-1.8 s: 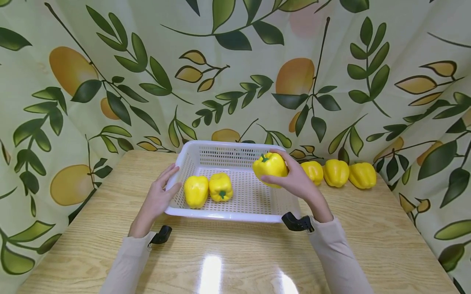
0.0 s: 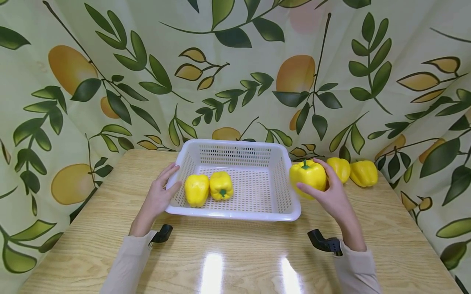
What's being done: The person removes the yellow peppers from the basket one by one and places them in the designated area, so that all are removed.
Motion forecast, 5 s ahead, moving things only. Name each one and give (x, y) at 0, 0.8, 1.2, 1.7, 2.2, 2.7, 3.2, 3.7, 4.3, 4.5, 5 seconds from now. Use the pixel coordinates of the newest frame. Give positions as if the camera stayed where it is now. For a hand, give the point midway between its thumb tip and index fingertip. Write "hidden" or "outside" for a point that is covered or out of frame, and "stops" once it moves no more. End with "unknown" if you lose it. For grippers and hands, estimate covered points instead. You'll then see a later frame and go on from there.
yellow bell pepper: (308, 178) (316, 182) (317, 185) (318, 191) (319, 196) stops
right hand: (311, 171) (321, 174) (322, 176) (322, 182) (323, 188) (324, 189) (325, 189) (325, 189) (326, 188) (326, 187) (329, 184)

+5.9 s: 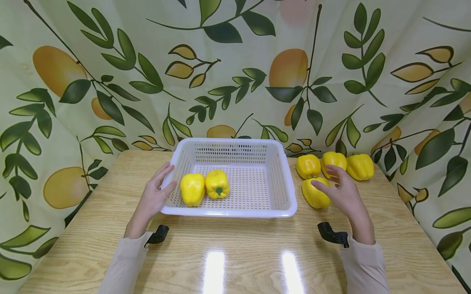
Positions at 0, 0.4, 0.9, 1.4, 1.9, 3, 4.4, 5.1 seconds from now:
right hand: (324, 173) (318, 173) (309, 174) (300, 176) (290, 180) (254, 189) (222, 191) (219, 193)

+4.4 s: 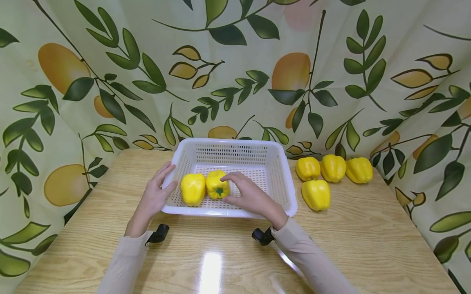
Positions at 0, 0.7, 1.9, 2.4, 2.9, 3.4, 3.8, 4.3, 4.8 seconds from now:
yellow bell pepper: (218, 185) (218, 185) (223, 188) (222, 194) (224, 195) (226, 195) (226, 192) (226, 191) (224, 188)

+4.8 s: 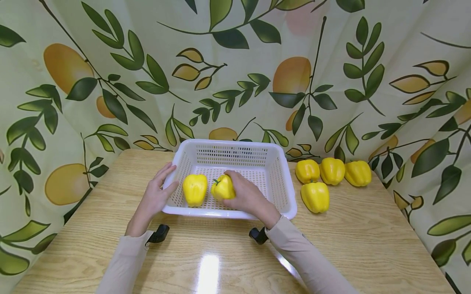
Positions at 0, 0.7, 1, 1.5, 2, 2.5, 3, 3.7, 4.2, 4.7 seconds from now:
yellow bell pepper: (224, 189) (225, 185) (228, 184) (237, 183) (249, 183) (258, 182) (270, 179) (291, 176) (309, 175) (326, 176)
right hand: (225, 189) (225, 185) (228, 183) (237, 183) (249, 182) (261, 181) (275, 178) (296, 175) (315, 173) (333, 172)

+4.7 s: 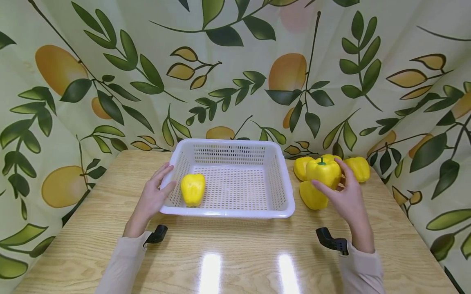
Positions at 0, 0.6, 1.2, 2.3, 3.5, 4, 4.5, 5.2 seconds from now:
yellow bell pepper: (324, 173) (335, 176) (341, 181) (345, 188) (342, 193) stops
right hand: (331, 170) (343, 172) (350, 175) (354, 182) (351, 188) (351, 187) (352, 187) (356, 182)

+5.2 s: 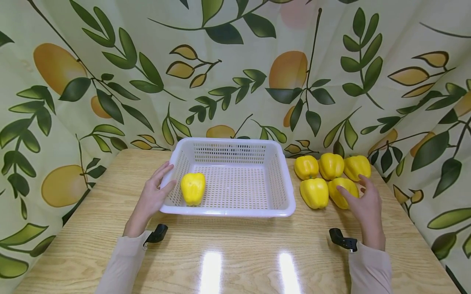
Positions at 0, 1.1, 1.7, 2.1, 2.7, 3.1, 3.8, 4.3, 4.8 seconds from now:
right hand: (357, 181) (347, 174) (337, 172) (331, 172) (318, 174) (307, 175) (291, 178) (273, 180) (258, 182)

